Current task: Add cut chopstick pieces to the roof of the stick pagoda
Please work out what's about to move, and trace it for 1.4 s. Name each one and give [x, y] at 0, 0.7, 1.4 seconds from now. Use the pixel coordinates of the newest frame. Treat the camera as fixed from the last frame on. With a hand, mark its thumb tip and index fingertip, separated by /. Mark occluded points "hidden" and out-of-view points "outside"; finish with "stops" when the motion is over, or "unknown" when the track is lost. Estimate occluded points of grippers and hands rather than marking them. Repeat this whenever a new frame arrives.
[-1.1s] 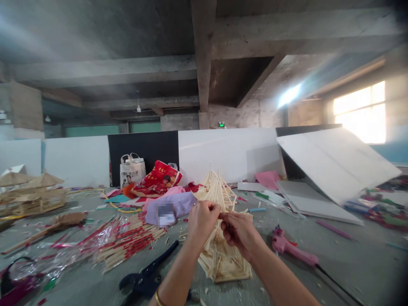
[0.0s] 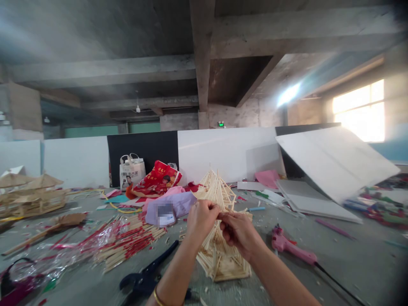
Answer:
right hand: [220, 215]/[219, 221] [223, 214]/[218, 217] [222, 224]/[219, 229]

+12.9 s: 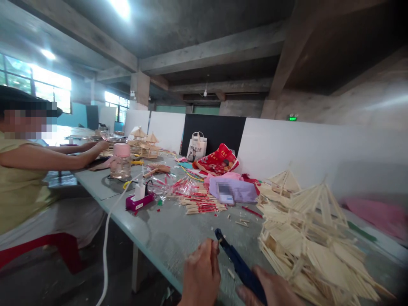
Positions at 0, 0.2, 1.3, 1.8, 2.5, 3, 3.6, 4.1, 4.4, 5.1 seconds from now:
dark blue cutting pliers: hidden [233, 253] [221, 245] [220, 234] [229, 235] stops
short cut chopstick piece: [219, 242] [217, 238] [195, 232] [207, 237] [316, 213] [323, 210] stops
left hand: [214, 246]/[217, 257] [214, 241]/[216, 251] [194, 234]/[198, 244] [210, 232]/[210, 237] [322, 211]/[311, 208] [322, 211]/[317, 204] [321, 212]/[315, 203] [322, 209]/[314, 200] stops

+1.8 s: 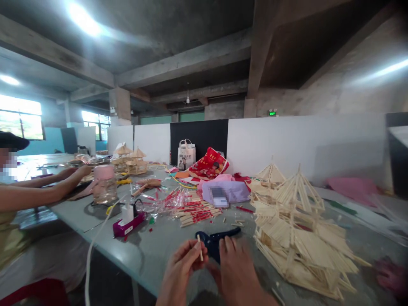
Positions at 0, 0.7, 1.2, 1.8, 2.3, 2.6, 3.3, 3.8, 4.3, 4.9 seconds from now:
dark blue cutting pliers: [214, 242] [223, 241] stops
short cut chopstick piece: [200, 248] [295, 203] [301, 199] [301, 200] [302, 199] [301, 199] [302, 199] [301, 198] stops
left hand: [202, 243]/[204, 247] [299, 200]/[290, 199] [301, 199]/[296, 194] [300, 200]/[294, 193] [301, 197]/[293, 190] [299, 198]/[293, 191] [300, 199]/[291, 191] [302, 197]/[293, 191] [299, 198]/[288, 191] [298, 199]/[290, 191]
right hand: [215, 264]/[221, 245] [342, 248]/[338, 252] [323, 221]/[325, 217] [311, 214]/[316, 202] [312, 212]/[316, 202] [311, 212]/[315, 201] [313, 211]/[316, 200] [312, 210]/[316, 200] [313, 215]/[308, 194] [315, 213]/[302, 195]

